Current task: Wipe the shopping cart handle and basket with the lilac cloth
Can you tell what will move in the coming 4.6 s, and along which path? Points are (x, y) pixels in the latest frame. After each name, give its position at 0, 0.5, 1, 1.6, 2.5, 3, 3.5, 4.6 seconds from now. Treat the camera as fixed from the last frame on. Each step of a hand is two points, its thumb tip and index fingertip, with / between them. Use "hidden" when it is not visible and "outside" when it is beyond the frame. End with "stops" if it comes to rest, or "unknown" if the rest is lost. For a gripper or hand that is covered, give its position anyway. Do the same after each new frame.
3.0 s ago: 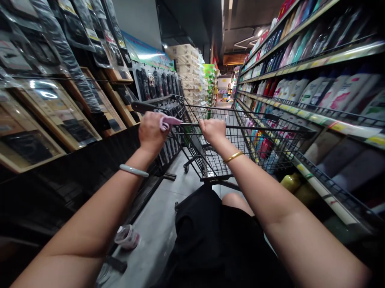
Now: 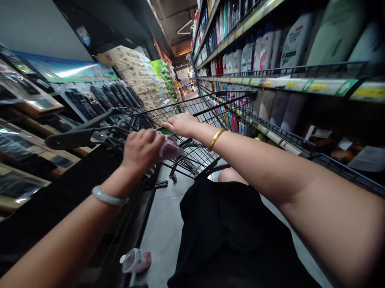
black wire shopping cart: (192, 140) (188, 138) (185, 135) (186, 132) (176, 137) (168, 137) (158, 137) (167, 138)
lilac cloth: (168, 149) hidden hidden (145, 124) (137, 112) (158, 104) (152, 107) (166, 102)
right hand: (160, 125)/(169, 127) (159, 125)/(167, 129) (160, 120)/(168, 126) (165, 108)/(166, 112) (167, 103)/(171, 113) (170, 87)/(167, 100) (163, 84)/(167, 98) (162, 97)/(184, 96)

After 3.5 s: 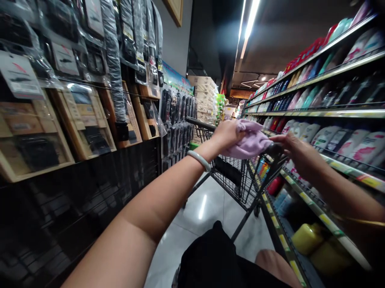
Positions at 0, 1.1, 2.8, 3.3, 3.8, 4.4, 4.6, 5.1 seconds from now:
black wire shopping cart: (233, 168) (247, 176) (282, 188) (311, 208) (294, 195) (292, 196) (285, 189) (272, 183)
lilac cloth: (250, 140) (270, 144) hidden (311, 162) (339, 165) (295, 150) (288, 145) (294, 145)
left hand: (246, 132)/(245, 128) (266, 138)/(263, 133) unknown
right hand: (285, 131)/(270, 141) (288, 144)/(295, 149) outside (336, 169)/(337, 127) (359, 165)/(352, 135) (310, 145)/(305, 135) (304, 142)/(301, 135) (300, 138)/(292, 135)

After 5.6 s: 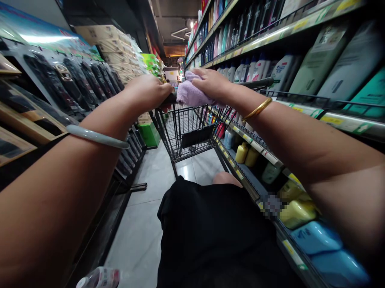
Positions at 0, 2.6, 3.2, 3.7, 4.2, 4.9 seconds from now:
black wire shopping cart: (191, 130) (183, 137) (180, 140) (172, 142) (170, 140) (164, 142)
lilac cloth: (191, 91) hidden hidden (234, 99) (241, 96) (214, 101)
left hand: (170, 87)/(162, 104) (171, 117)/(164, 124) (175, 118)/(172, 124) (175, 122)/(179, 118) (144, 126)/(142, 130) (149, 128)/(140, 138)

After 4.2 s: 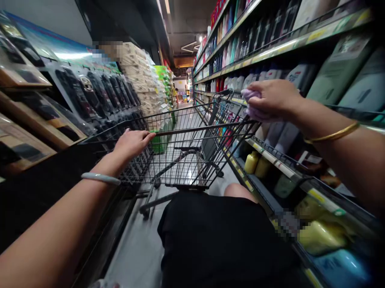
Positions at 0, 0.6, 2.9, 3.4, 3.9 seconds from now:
black wire shopping cart: (180, 148) (174, 150) (163, 133) stops
lilac cloth: (255, 106) (226, 110) (206, 132) (204, 139) (205, 135)
left hand: (156, 134)/(153, 137) (160, 136)/(151, 145) (167, 137)/(166, 148) (168, 139)/(165, 150) (168, 139)/(166, 150)
right hand: (248, 99)/(247, 91) (222, 111)/(218, 102) (207, 127)/(208, 126) (209, 141)/(206, 142) (209, 138)/(205, 139)

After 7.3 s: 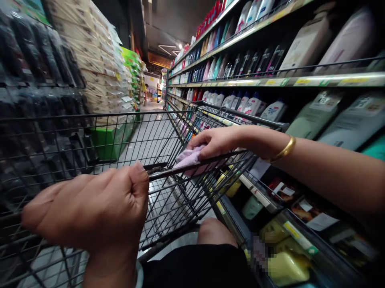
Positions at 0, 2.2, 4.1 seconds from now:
black wire shopping cart: (156, 176) (186, 176) (177, 152)
lilac cloth: (189, 159) (212, 166) (188, 144)
left hand: (139, 176)/(124, 191) (188, 163)/(170, 158) (192, 135)/(186, 143)
right hand: (200, 160)/(192, 160) (209, 169)/(218, 160) (185, 149)/(193, 141)

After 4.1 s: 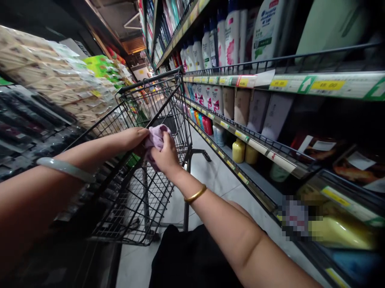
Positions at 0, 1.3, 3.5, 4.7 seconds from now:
black wire shopping cart: (141, 160) (135, 164) (131, 179) hidden
lilac cloth: (156, 142) (174, 153) (181, 152) (159, 168)
left hand: (150, 132)/(151, 143) (172, 129)/(170, 132) (174, 126)/(179, 132) unknown
right hand: (156, 149)/(161, 134) (170, 150)/(173, 138) (174, 163)/(180, 141) (157, 188)/(157, 157)

